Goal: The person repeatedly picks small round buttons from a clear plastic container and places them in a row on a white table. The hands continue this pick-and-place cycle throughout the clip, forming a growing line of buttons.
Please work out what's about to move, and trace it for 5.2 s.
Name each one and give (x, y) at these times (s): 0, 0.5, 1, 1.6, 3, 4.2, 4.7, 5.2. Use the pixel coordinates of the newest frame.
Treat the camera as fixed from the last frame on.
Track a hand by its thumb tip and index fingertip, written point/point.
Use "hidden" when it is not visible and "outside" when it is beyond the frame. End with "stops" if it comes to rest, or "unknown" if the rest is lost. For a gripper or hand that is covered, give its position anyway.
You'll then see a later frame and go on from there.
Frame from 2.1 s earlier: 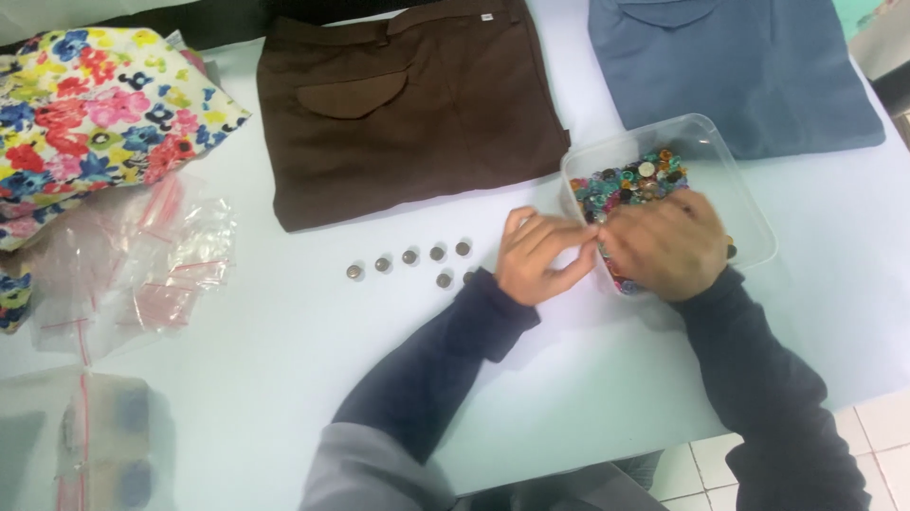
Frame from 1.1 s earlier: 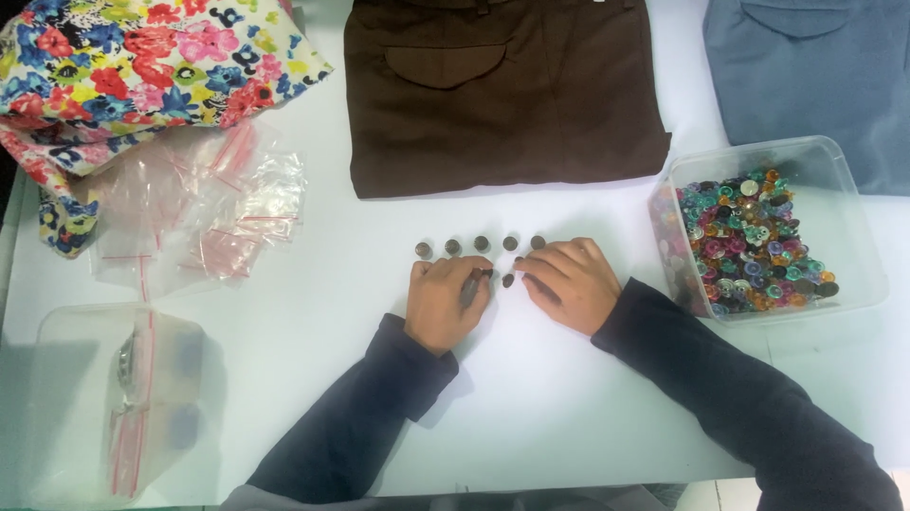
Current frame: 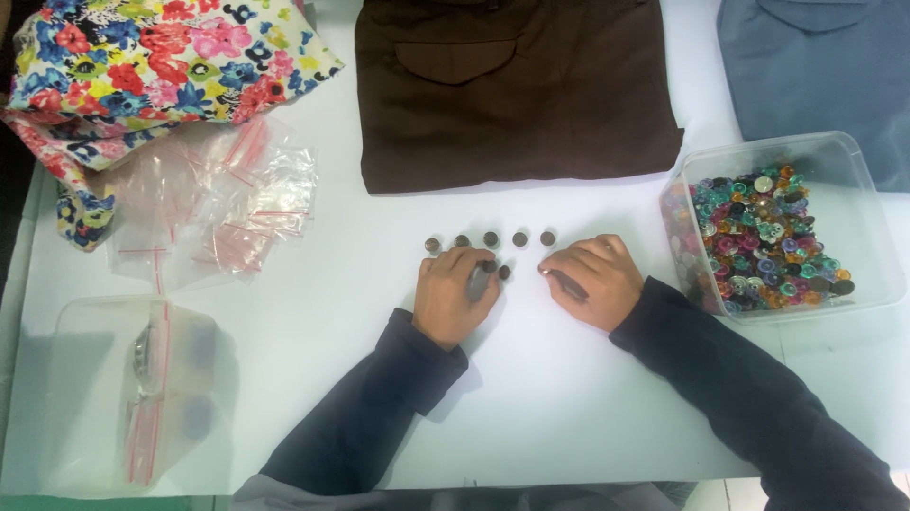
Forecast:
round dark brown button: (503, 271) (503, 271) (506, 267) (522, 270) stops
left hand: (495, 275)/(493, 261) (493, 277)/(491, 257) (507, 284)/(502, 266) (516, 282)/(517, 278) (496, 279)/(495, 254) (771, 277)/(814, 228) (715, 259)/(735, 188) (742, 254)/(745, 223)
right hand: (544, 274)/(541, 267) (553, 275)/(549, 271) (555, 276)/(554, 271) (553, 276)/(546, 263) (560, 274)/(560, 241) (872, 212)/(860, 190) (759, 229)/(760, 191) (776, 204)/(767, 192)

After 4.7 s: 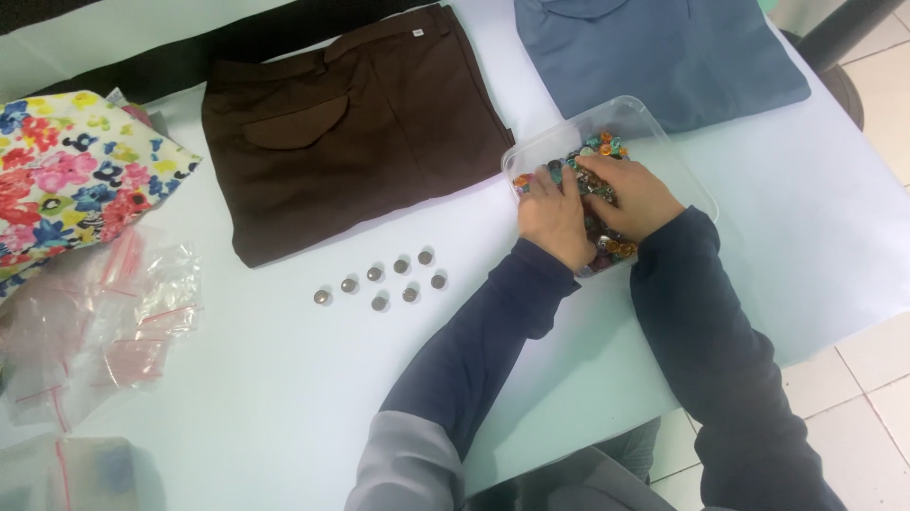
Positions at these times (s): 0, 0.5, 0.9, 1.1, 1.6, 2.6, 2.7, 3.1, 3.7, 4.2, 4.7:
round dark brown button: hidden (597, 168) (603, 166) (602, 165) (589, 183) (415, 301) (388, 307) (341, 304) (357, 306) stops
left hand: (580, 230)/(565, 166) (583, 220)/(571, 194) (579, 206)/(575, 176) (588, 198)/(582, 166) (589, 200)/(588, 184) (415, 311)/(411, 309) (386, 315)/(381, 312) (338, 313)/(330, 304) (358, 312)/(354, 302) (350, 317)/(345, 307) (354, 318)/(350, 310)
right hand: (590, 195)/(580, 164) (591, 171)/(580, 164) (610, 174)/(597, 147) (613, 171)/(596, 145) (599, 189)/(574, 146) (422, 323)/(410, 308) (401, 330)/(380, 316) (357, 301)/(342, 295) (387, 276)/(377, 270) (391, 264)/(385, 261) (391, 269)/(386, 263)

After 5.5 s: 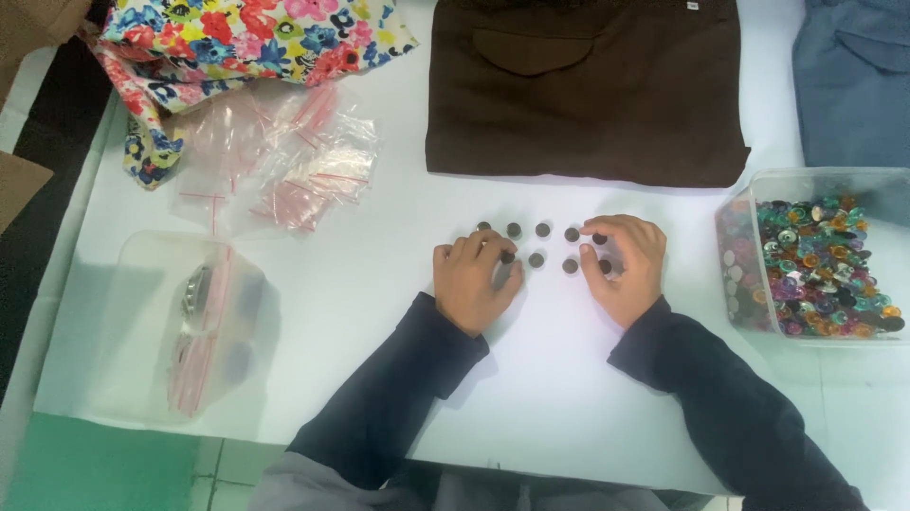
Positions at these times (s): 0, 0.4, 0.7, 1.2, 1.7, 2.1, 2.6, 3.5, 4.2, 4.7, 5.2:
round dark brown button: hidden hidden hidden hidden hidden hidden hidden (801, 250) (819, 248) (802, 247) (605, 299)
left hand: (515, 266)/(510, 256) (559, 328)/(554, 316) (596, 346)/(597, 335) (792, 323)/(806, 284) (784, 243)/(771, 239) (764, 281)/(771, 259) (801, 273)/(808, 251) (793, 265)/(801, 249) (815, 267)/(829, 245) (808, 261)/(814, 241) (605, 303)/(615, 293)
right hand: (582, 243)/(581, 235) (605, 257)/(602, 248) (641, 282)/(635, 276) outside (776, 266)/(783, 227) (809, 252)/(803, 221) (857, 241)/(841, 211) (809, 254)/(815, 238) (813, 250)/(826, 221) (811, 241)/(814, 236) (665, 285)/(665, 285)

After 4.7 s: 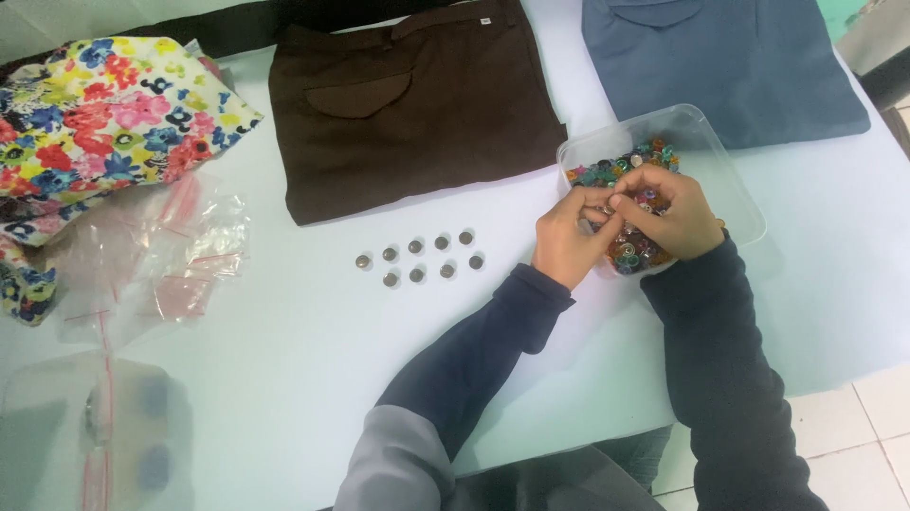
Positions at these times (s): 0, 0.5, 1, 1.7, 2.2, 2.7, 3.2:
round dark brown button: (609, 204) (465, 301) (364, 298) stops
left hand: (617, 215)/(612, 197) (470, 304)/(470, 294) (366, 303)/(366, 291) (372, 301)/(365, 290) (375, 303)/(369, 288) (372, 306)/(362, 287) (366, 303)/(368, 293)
right hand: (615, 198)/(615, 193) (504, 274)/(501, 274) (381, 299)/(375, 278) (393, 300)/(399, 280) (390, 301)/(396, 280) (394, 300)/(388, 283) (395, 292)/(394, 294)

